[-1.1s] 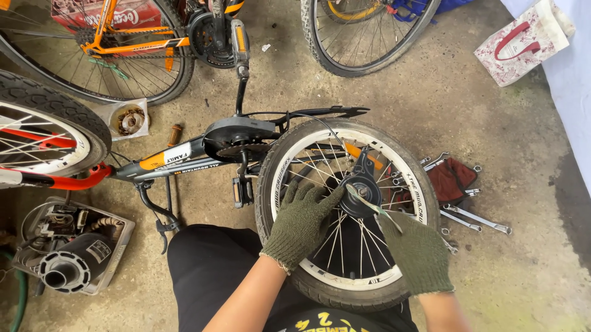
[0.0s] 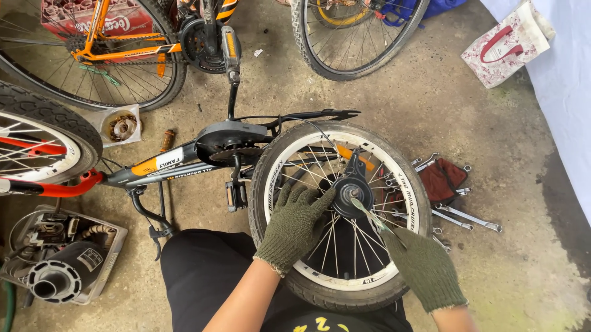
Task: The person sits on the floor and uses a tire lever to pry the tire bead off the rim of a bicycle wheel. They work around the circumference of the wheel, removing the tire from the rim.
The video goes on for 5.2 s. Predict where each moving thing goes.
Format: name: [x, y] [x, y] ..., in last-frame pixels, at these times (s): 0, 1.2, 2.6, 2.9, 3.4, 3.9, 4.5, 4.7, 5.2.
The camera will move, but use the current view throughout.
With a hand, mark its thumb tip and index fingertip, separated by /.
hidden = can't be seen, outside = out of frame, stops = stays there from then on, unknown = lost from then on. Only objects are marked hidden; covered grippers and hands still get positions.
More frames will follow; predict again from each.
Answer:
green and white toothbrush: [377, 221] [365, 224] [381, 205] [373, 178] [367, 178] [370, 179] [370, 182] [358, 167] [369, 178]
left hand: [325, 217]/[333, 190] [329, 218]/[336, 188] [329, 222]/[338, 191] [323, 231]/[344, 196] [327, 226]/[343, 199] stops
right hand: [383, 234]/[392, 248] [375, 241]/[382, 253] [388, 228]/[389, 245] [378, 199]/[385, 198] [378, 197]/[379, 188] [377, 202]/[382, 195] [381, 197]/[383, 210] [365, 179]/[370, 177] [380, 191]/[383, 197]

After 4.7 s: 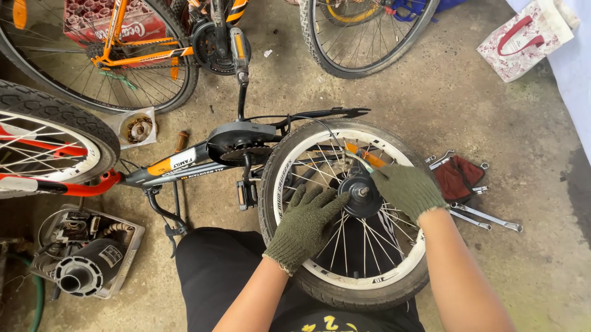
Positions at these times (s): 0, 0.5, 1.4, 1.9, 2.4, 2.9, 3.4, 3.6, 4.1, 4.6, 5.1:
green and white toothbrush: [366, 166] [376, 177] [378, 172] [390, 196] [380, 183] [379, 179] [382, 185] [385, 179] [379, 223] [382, 220] [412, 225]
right hand: [372, 177]/[378, 176] [387, 190]/[391, 195] [393, 191]/[395, 180] [405, 216]/[401, 219] [395, 207]/[399, 198] [389, 201]/[392, 183] [390, 204]/[394, 200] [393, 201]/[396, 187] [391, 251]/[387, 247] [391, 239]/[401, 252] [420, 243]/[423, 262]

